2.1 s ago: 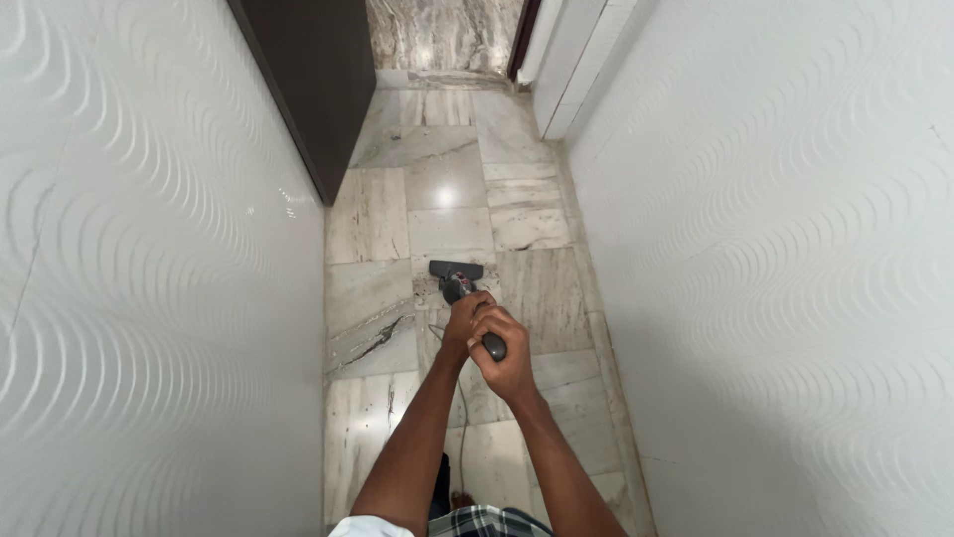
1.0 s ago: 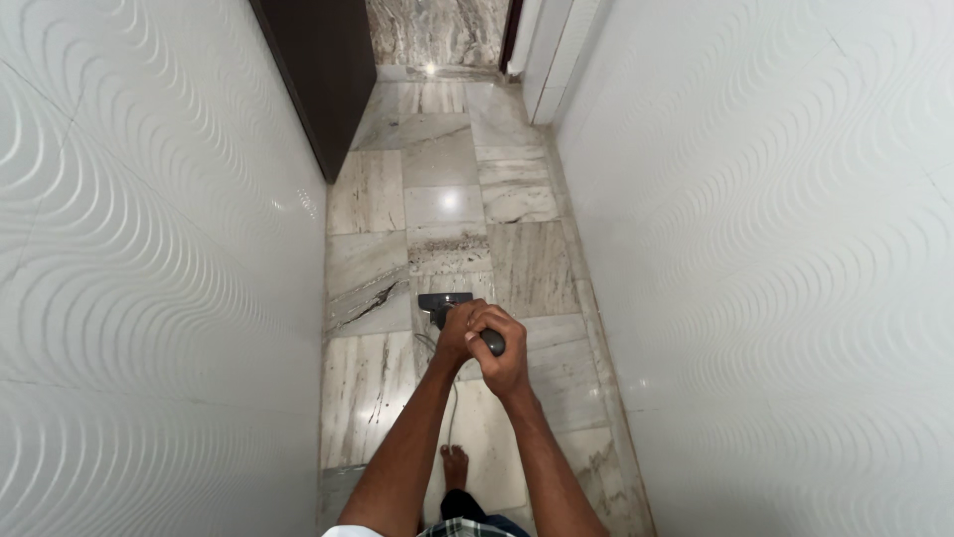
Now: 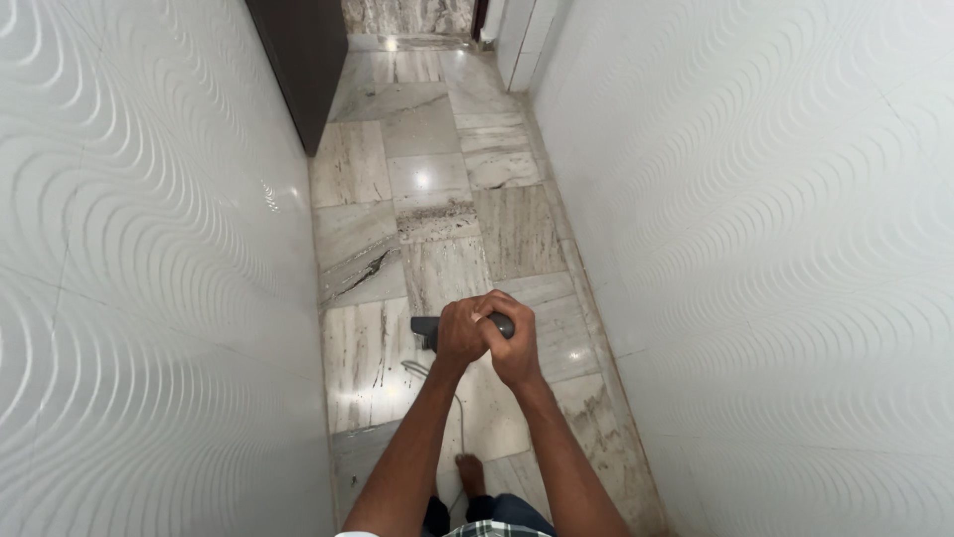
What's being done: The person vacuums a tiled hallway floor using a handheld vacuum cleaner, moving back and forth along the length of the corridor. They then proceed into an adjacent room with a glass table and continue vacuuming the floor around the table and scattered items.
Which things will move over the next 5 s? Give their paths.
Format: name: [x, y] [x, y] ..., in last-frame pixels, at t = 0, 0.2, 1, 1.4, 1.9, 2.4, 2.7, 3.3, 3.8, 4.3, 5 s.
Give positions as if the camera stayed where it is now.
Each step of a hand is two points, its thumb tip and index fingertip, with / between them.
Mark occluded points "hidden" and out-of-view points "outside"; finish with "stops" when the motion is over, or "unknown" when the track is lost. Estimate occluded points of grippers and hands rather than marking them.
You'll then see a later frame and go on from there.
black corded stick vacuum cleaner: [432, 334] [439, 359] [547, 405] [553, 406] [529, 410] [521, 418] [505, 394] [472, 344] [419, 295] [394, 244] [391, 178]
left hand: [498, 311]/[493, 313] [508, 321]/[506, 315] [591, 333]/[579, 337] [585, 333]/[571, 349] [553, 338]/[547, 363] [545, 340]/[542, 357] [538, 342]/[535, 354] [508, 339]/[503, 348] [448, 314]/[443, 316] [427, 273]/[424, 273] [426, 210]/[424, 212]
right hand: [483, 324]/[481, 321] [492, 334]/[491, 334] [600, 347]/[602, 354] [613, 371]/[614, 366] [598, 395]/[589, 385] [575, 387]/[573, 379] [574, 397]/[569, 385] [517, 392]/[520, 384] [422, 346]/[427, 342] [402, 290]/[406, 287] [398, 197]/[402, 195]

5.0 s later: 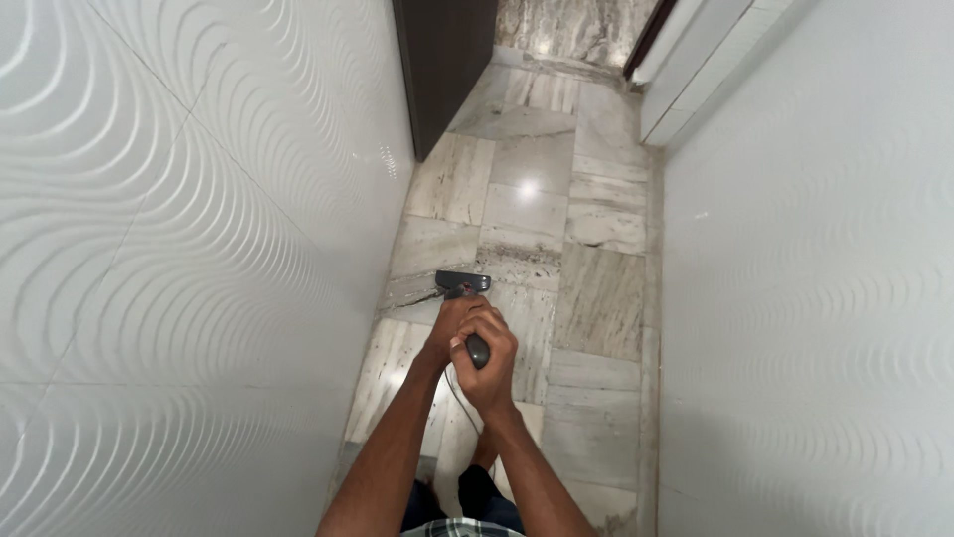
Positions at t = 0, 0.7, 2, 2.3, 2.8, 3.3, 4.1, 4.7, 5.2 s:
black corded stick vacuum cleaner: [462, 291] [441, 210] [500, 110] [492, 78] [492, 45] [522, 4] outside outside outside
left hand: [491, 321]/[489, 320] [482, 239]/[485, 238] [506, 165]/[506, 164] [508, 133]/[505, 132] [505, 102]/[504, 103] [519, 56]/[518, 59] [531, 2]/[528, 4] outside outside
right hand: [458, 340]/[463, 339] [450, 231]/[454, 230] [491, 150]/[495, 148] [495, 113]/[498, 109] [494, 75]/[497, 71] [502, 20]/[508, 22] outside outside outside

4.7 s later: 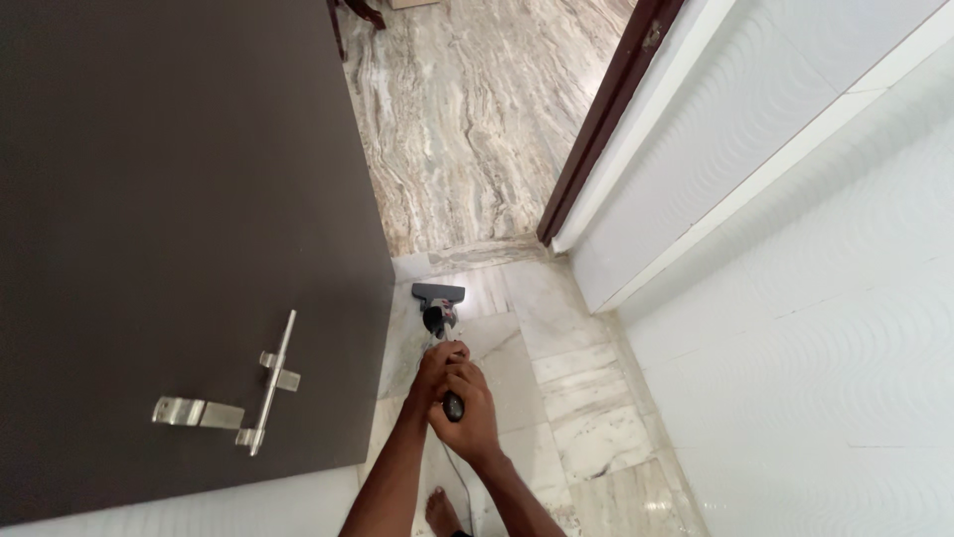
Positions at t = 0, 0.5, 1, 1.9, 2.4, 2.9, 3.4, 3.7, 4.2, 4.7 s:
black corded stick vacuum cleaner: [438, 318] [430, 309] [413, 343] [411, 431] [421, 500] outside outside outside outside outside
left hand: [466, 358]/[461, 359] [450, 346]/[447, 362] [429, 368]/[433, 378] [431, 458]/[437, 454] [449, 526]/[448, 536] outside outside outside outside outside
right hand: [437, 403]/[444, 396] [415, 398]/[423, 390] [387, 417]/[400, 412] outside/[399, 523] outside outside outside outside outside outside

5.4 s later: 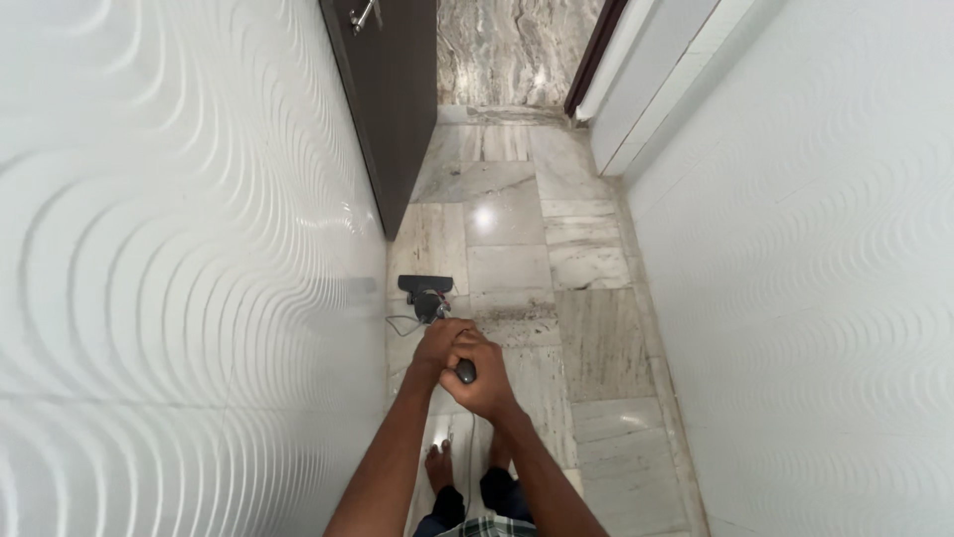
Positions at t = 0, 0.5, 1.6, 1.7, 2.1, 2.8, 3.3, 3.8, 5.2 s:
black corded stick vacuum cleaner: [429, 304] [439, 358] [461, 536] outside outside outside outside outside outside
left hand: [471, 343]/[474, 337] [487, 395]/[484, 387] [530, 535]/[522, 524] outside/[524, 531] outside outside outside outside outside
right hand: [448, 373]/[457, 370] [468, 439]/[476, 435] outside outside outside outside outside outside outside

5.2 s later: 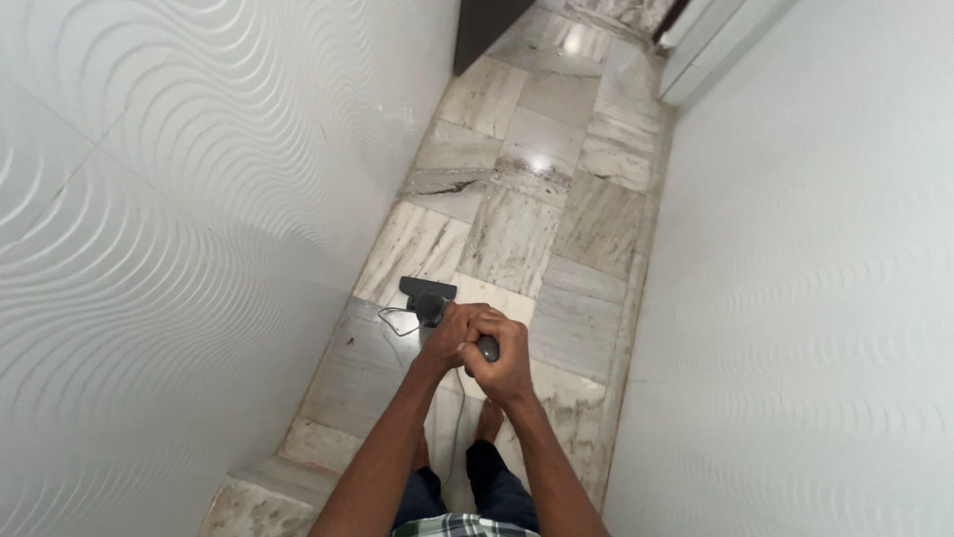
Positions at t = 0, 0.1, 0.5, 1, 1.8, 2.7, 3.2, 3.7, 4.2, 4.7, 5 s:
black corded stick vacuum cleaner: [429, 306] [420, 319] [401, 375] [426, 394] [396, 312] [367, 252] [375, 217] [398, 181] [419, 166] [408, 135] [402, 110]
left hand: [496, 334]/[495, 327] [490, 345]/[495, 332] [477, 357]/[478, 341] [476, 351]/[468, 350] [423, 328]/[423, 334] [375, 283]/[382, 286] [384, 242]/[386, 252] [391, 227]/[403, 222] [415, 204]/[420, 207] [419, 181]/[419, 181] [416, 152]/[416, 154]
right hand: [466, 348]/[475, 349] [462, 362]/[469, 362] [452, 394]/[457, 388] [478, 417]/[467, 391] [382, 369]/[398, 366] [337, 308]/[349, 302] [338, 258]/[351, 256] [359, 234]/[373, 234] [372, 211]/[384, 208] [376, 177]/[387, 177] [373, 142]/[385, 141]

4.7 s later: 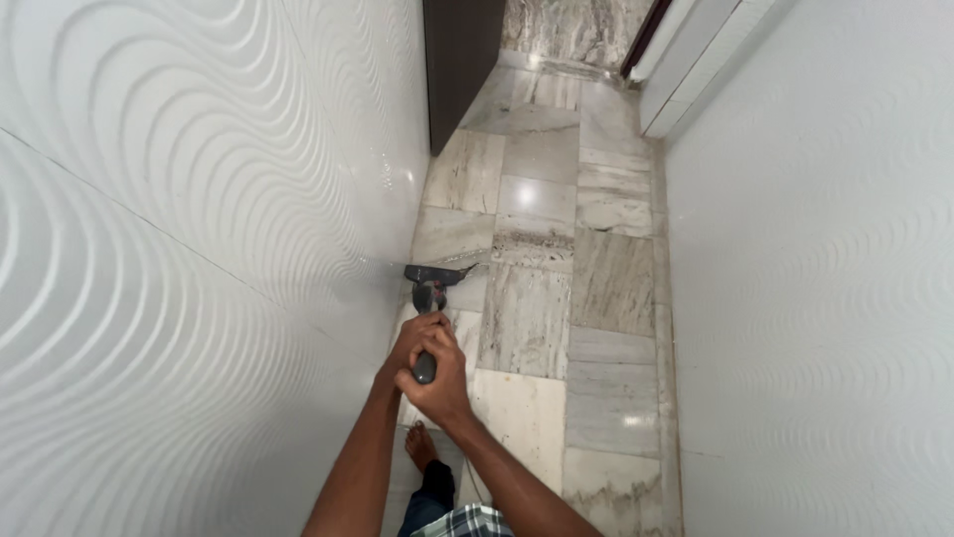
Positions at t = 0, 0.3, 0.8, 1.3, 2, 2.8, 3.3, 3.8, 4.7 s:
black corded stick vacuum cleaner: [429, 295] [417, 264] [407, 229] [433, 191] [444, 150] [439, 113] [449, 103] [458, 121] [472, 116]
left hand: [448, 334]/[447, 333] [438, 297]/[438, 297] [434, 272]/[430, 269] [452, 222]/[451, 228] [456, 189]/[457, 191] [450, 166]/[449, 165] [472, 146]/[469, 146] [490, 148]/[491, 147] [477, 165]/[474, 169]
right hand: [407, 372]/[419, 368] [394, 328]/[408, 323] [387, 293]/[399, 288] [416, 233]/[428, 230] [424, 187]/[435, 185] [416, 152]/[428, 150] [445, 136]/[455, 133] [475, 142]/[483, 136] [446, 119]/[457, 124]

